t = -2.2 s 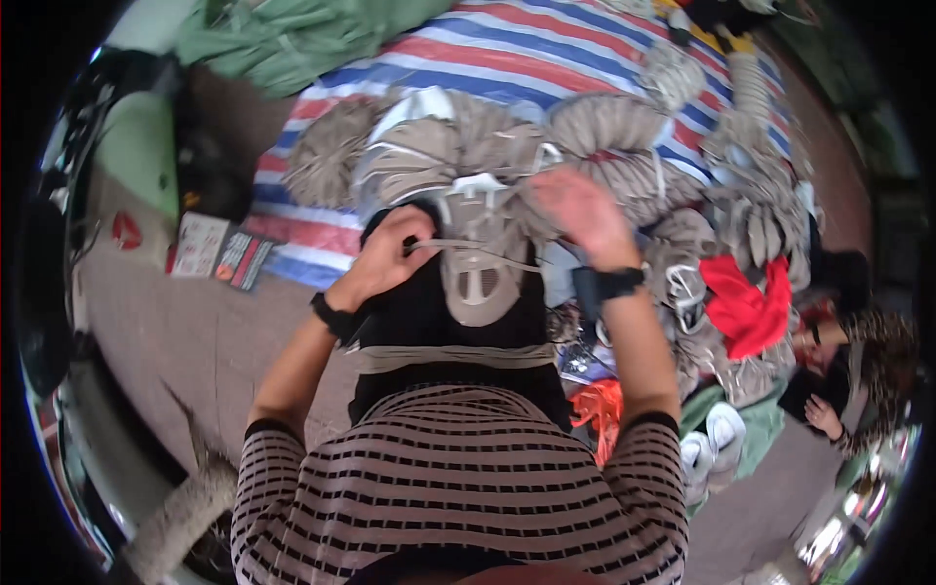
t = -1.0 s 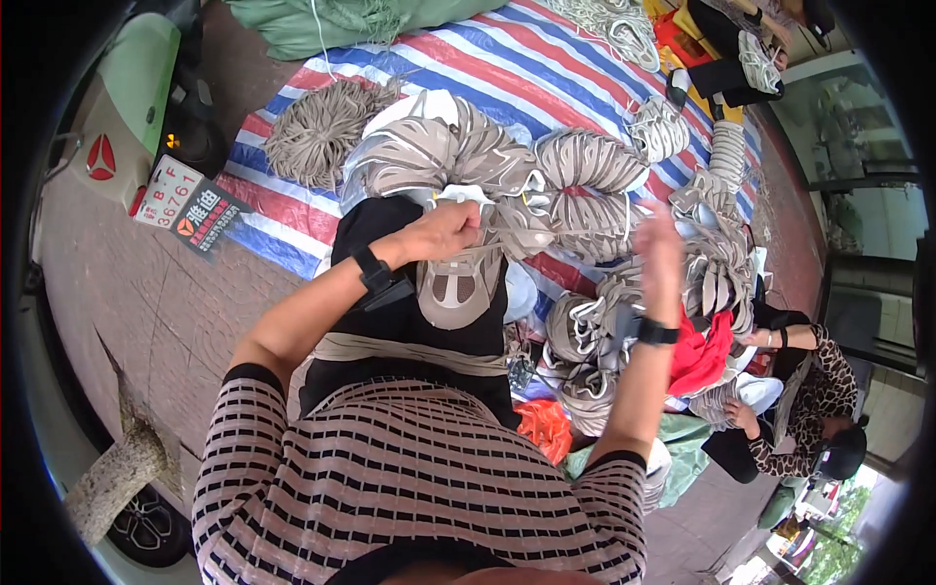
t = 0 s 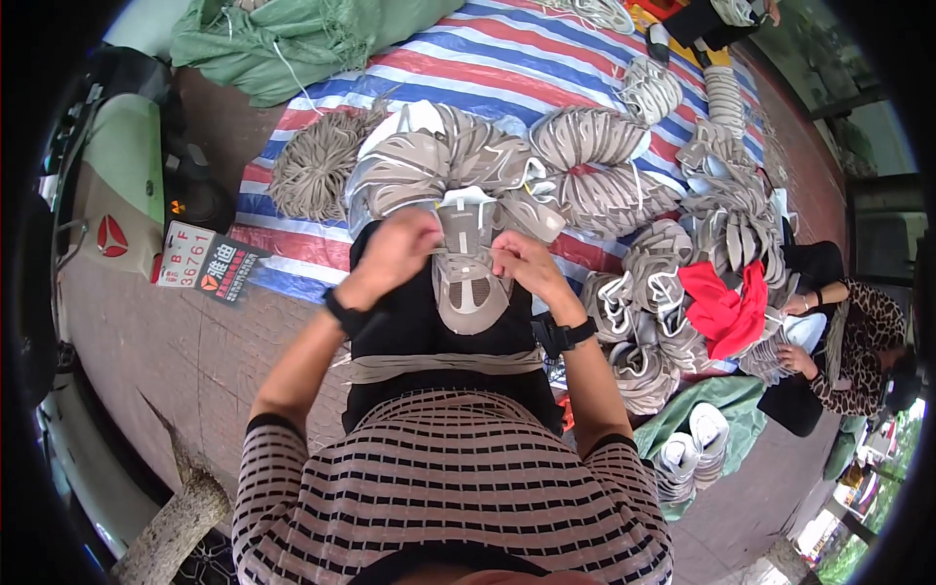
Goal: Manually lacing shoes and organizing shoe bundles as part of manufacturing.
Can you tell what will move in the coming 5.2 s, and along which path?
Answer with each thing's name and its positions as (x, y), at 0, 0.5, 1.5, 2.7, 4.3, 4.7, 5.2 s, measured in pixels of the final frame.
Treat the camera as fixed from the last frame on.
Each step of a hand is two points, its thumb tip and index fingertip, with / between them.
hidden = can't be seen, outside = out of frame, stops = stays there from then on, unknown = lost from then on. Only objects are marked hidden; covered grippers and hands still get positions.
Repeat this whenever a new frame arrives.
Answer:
taupe flat shoelace: (465, 256) (480, 259) (428, 223) (422, 239) (529, 246) (478, 241) (449, 258)
left hand: (434, 239)/(432, 232) (469, 253)/(477, 241) (238, 172)/(232, 163) (159, 223)/(160, 227) (439, 254)/(440, 253) (449, 253)/(446, 248) (429, 247)/(427, 250)
right hand: (494, 254)/(495, 257) (496, 256)/(493, 258) (503, 240)/(502, 220) (506, 250)/(507, 246) (725, 256)/(718, 250) (500, 216)/(490, 213) (454, 249)/(446, 246)

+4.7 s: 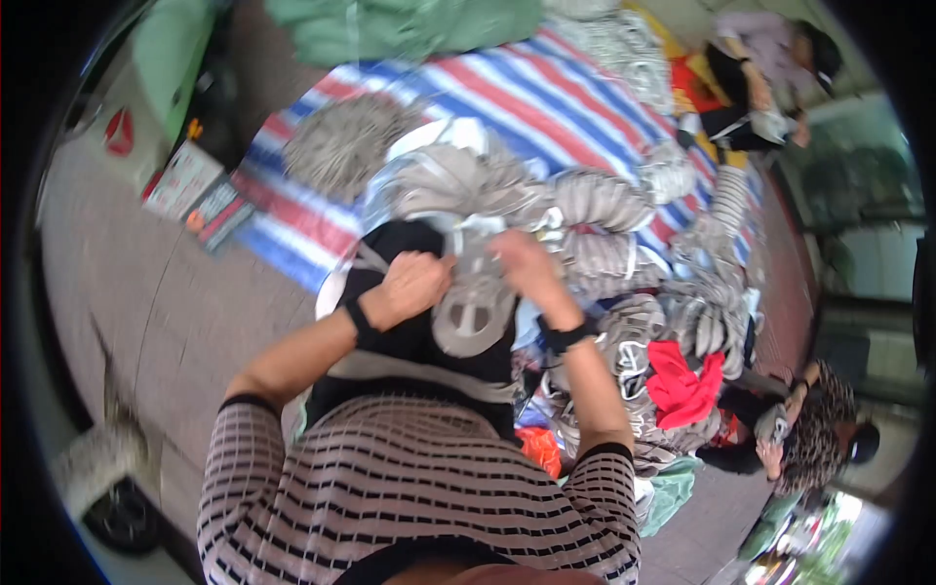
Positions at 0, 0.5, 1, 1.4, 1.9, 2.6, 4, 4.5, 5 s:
taupe shoe upper: (475, 290) (455, 298) (467, 289) (467, 287) (464, 290) (460, 295) (459, 299) (459, 297) (474, 302)
taupe flat shoelace: (471, 271) (437, 280) (462, 271) (522, 278) (542, 277) (529, 281) (472, 279) (473, 278) (487, 276)
left hand: (440, 275)/(438, 270) (420, 265)/(418, 267) (421, 276)/(419, 267) (439, 262)/(435, 261) (452, 265)/(445, 263) (477, 270)/(471, 261) (462, 272)/(466, 267) (465, 273)/(471, 269) (489, 276)/(492, 273)
right hand: (498, 252)/(489, 247) (444, 273)/(437, 267) (509, 241)/(496, 242) (702, 268)/(697, 262) (727, 281)/(726, 278) (691, 264)/(683, 258) (489, 283)/(488, 294) (491, 280)/(491, 293) (505, 271)/(511, 244)

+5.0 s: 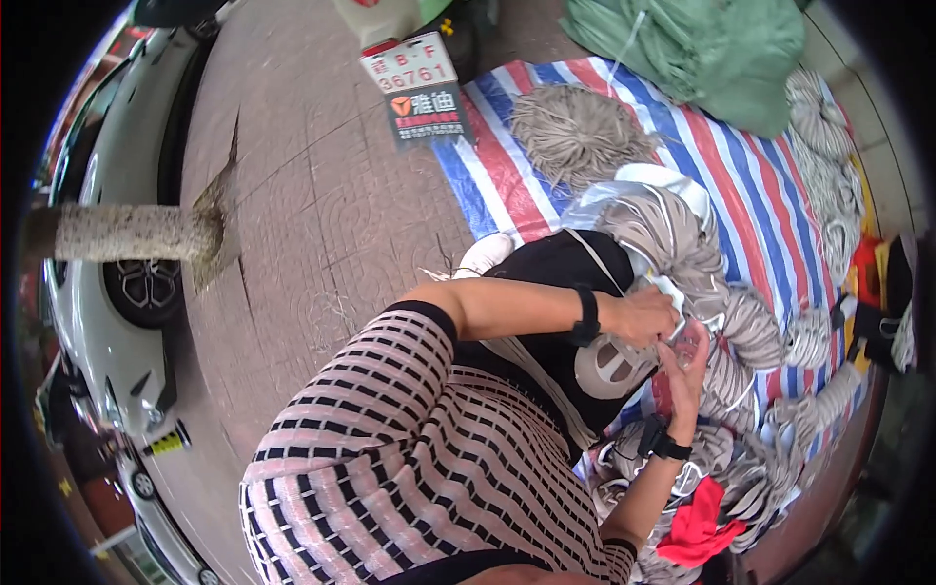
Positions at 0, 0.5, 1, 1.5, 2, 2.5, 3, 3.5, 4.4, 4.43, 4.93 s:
taupe flat shoelace: (648, 339) (671, 340) (622, 280) (604, 260) (656, 277) (667, 405) (649, 333) (628, 309) (635, 321) (636, 321) (630, 327)
left hand: (650, 340)/(654, 340) (666, 347)/(666, 347) (537, 50)/(532, 42) (435, 25)/(440, 31) (617, 146)/(614, 148) (602, 293)/(616, 279) (463, 90)/(464, 104) (367, 127)/(377, 122) (630, 310)/(642, 309) (628, 309)/(641, 309) (632, 316)/(637, 316)
right hand: (665, 347)/(685, 329) (673, 357)/(689, 344) (674, 341)/(682, 337) (666, 342)/(675, 331) (610, 305)/(670, 242) (740, 465)/(738, 453) (644, 546)/(645, 546) (646, 534)/(644, 536) (671, 318)/(671, 311) stops

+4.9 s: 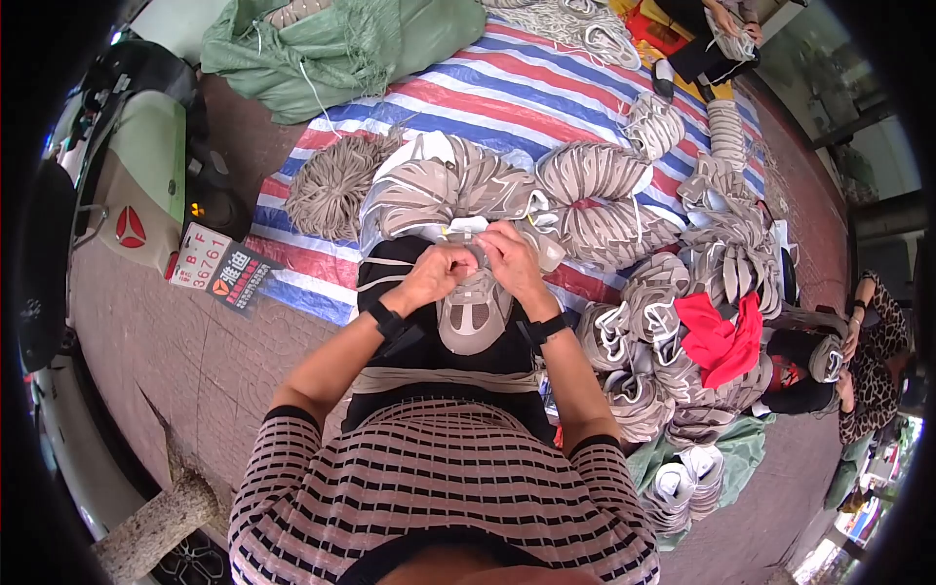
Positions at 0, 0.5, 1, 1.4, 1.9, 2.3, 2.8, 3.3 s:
taupe shoe upper: (474, 292) (473, 290) (475, 289) (474, 287) (466, 288) (461, 287) (458, 280) (472, 281)
taupe flat shoelace: (471, 279) (468, 273) (471, 266) (465, 264) (462, 262) (452, 261) (480, 277) (454, 276)
left hand: (466, 270)/(468, 266) (454, 259)/(455, 256) (447, 257)/(449, 256) (444, 261)/(444, 256) (443, 250)/(442, 250) (441, 254)/(438, 251) (428, 240)/(427, 237) (422, 249)/(420, 249)
right hand: (484, 242)/(482, 238) (485, 242)/(483, 238) (485, 243)/(479, 238) (475, 240)/(474, 238) (466, 233)/(466, 235) (465, 237)/(463, 239) (543, 382)/(540, 383) (541, 384)/(555, 386)

